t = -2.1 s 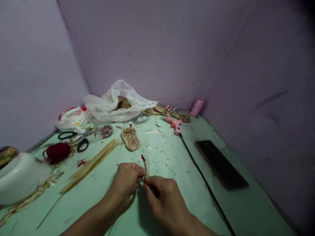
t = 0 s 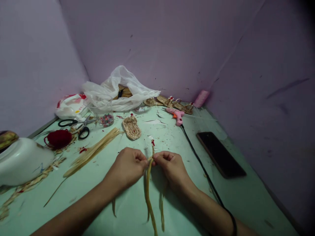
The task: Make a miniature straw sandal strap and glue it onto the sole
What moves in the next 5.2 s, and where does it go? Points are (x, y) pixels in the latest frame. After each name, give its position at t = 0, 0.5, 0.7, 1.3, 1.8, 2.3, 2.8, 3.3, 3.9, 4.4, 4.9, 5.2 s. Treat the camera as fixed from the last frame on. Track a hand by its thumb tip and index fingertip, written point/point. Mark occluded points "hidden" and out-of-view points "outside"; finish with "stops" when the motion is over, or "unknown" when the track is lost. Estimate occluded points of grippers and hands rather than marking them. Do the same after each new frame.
straw braid with red-tied tip: (152, 157) (152, 156) (150, 156) (148, 156) (149, 154) (147, 156) (152, 155) (153, 155) (144, 165) (147, 161) (149, 157) (147, 155)
left hand: (147, 162)/(146, 170) (149, 159)/(150, 159) (152, 162)/(150, 168) (150, 162)/(150, 170) (149, 160)/(146, 166) (147, 156)/(142, 162) (153, 159)/(150, 167) (150, 162)/(149, 170) (147, 145)/(145, 153) (146, 145)/(144, 152) (149, 162)/(149, 170) (145, 161)/(145, 167)
right hand: (152, 156)/(153, 162) (152, 155)/(154, 163) (149, 158)/(150, 167) (147, 158)/(149, 168) (152, 157)/(148, 162) (148, 171)/(143, 178) (149, 160)/(153, 166) (153, 156)/(155, 160) (144, 163)/(149, 172) (145, 163)/(149, 170) (146, 162)/(148, 164) (150, 161)/(149, 163)

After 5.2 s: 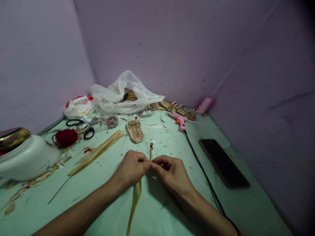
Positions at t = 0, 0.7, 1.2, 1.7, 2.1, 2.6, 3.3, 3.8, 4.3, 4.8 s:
straw braid with red-tied tip: (151, 159) (150, 156) (152, 156) (156, 158) (158, 157) (156, 156) (154, 158) (152, 160) (150, 158) (158, 160)
left hand: (148, 165)/(148, 171) (150, 157)/(145, 166) (153, 157)/(148, 165) (157, 162)/(154, 170) (155, 165)/(153, 174) (155, 161)/(156, 171) (155, 166)/(152, 172) (150, 164)/(148, 172) (150, 159)/(146, 165) (155, 163)/(152, 171)
right hand: (152, 165)/(151, 166) (154, 169)/(153, 179) (164, 152)/(174, 169) (154, 163)/(155, 169) (157, 159)/(158, 164) (154, 161)/(156, 167) (153, 163)/(155, 167) (158, 164)/(158, 169) (149, 183)/(145, 182) (155, 166)/(158, 172)

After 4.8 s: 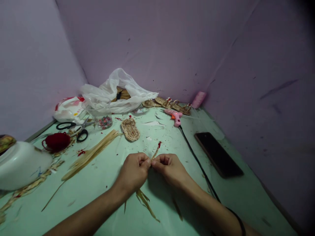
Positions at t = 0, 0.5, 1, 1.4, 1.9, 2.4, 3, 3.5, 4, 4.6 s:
straw braid with red-tied tip: (153, 157) (153, 155) (149, 157) (147, 160) (149, 159) (146, 157) (144, 154) (151, 157) stops
left hand: (150, 161)/(148, 169) (151, 178)/(155, 179) (152, 164)/(150, 173) (148, 169)/(149, 175) (151, 167)/(150, 172) (146, 159)/(146, 163) (147, 158)/(144, 163) (150, 162)/(148, 167) (146, 163)/(145, 170) (150, 163)/(151, 165)
right hand: (150, 163)/(154, 169) (152, 158)/(153, 161) (147, 163)/(149, 167) (147, 166)/(146, 168) (149, 163)/(147, 164) (148, 172)/(145, 179) (147, 172)/(145, 171) (150, 163)/(150, 166) (151, 161)/(152, 162) (148, 160)/(151, 163)

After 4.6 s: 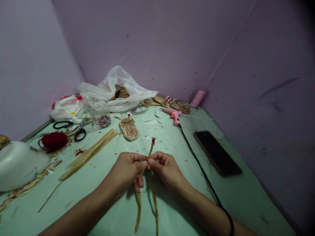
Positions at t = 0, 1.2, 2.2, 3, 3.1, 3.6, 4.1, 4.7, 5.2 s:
straw braid with red-tied tip: (149, 157) (144, 157) (157, 166) (148, 158) (148, 158) (151, 155) (148, 156) (147, 157) (144, 158)
left hand: (149, 162)/(151, 164) (144, 161)/(144, 166) (155, 175)/(152, 186) (148, 165)/(146, 169) (148, 166)/(145, 170) (146, 168)/(147, 173) (148, 160)/(149, 168) (146, 166)/(145, 171) (144, 160)/(143, 163)
right hand: (147, 160)/(150, 162) (146, 182)/(138, 181) (158, 142)/(156, 152) (147, 165)/(149, 170) (147, 165)/(150, 170) (150, 159)/(153, 160) (146, 160)/(150, 164) (145, 163)/(148, 164) (143, 176)/(137, 182)

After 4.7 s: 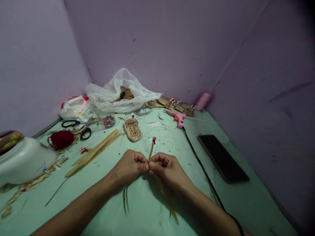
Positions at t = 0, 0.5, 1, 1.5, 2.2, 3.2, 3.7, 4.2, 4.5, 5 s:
left hand: (149, 168)/(147, 172) (147, 161)/(146, 165) (151, 165)/(149, 167) (151, 164)/(147, 167) (148, 178)/(154, 177) (149, 167)/(149, 174) (149, 167)/(150, 174) (148, 164)/(147, 168) (147, 161)/(145, 165) (150, 160)/(146, 164)
right hand: (148, 165)/(151, 165) (145, 178)/(139, 183) (152, 159)/(150, 162) (150, 163)/(154, 169) (153, 158)/(155, 162) (149, 163)/(150, 167) (150, 163)/(151, 168) (152, 165)/(151, 169) (148, 173)/(143, 178) (172, 145)/(171, 154)

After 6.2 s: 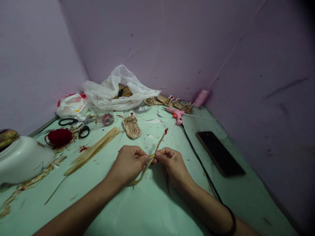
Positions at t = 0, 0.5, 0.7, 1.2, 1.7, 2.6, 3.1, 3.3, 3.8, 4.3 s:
straw braid with red-tied tip: (155, 153) (152, 153) (151, 154) (150, 155) (146, 152) (150, 156) (152, 153) (152, 154) (148, 154) (147, 151)
left hand: (150, 159)/(148, 165) (151, 157)/(153, 161) (151, 163)/(151, 169) (149, 162)/(149, 165) (148, 157)/(147, 161) (149, 164)/(147, 167) (150, 165)/(150, 172) (155, 173)/(155, 182) (150, 164)/(148, 168) (147, 157)/(146, 160)
right hand: (154, 153)/(156, 157) (151, 156)/(155, 162) (148, 160)/(152, 161) (152, 159)/(156, 165) (148, 168)/(144, 173) (150, 161)/(151, 166) (152, 157)/(152, 161) (152, 155)/(152, 160) (148, 159)/(148, 166) (150, 157)/(148, 162)

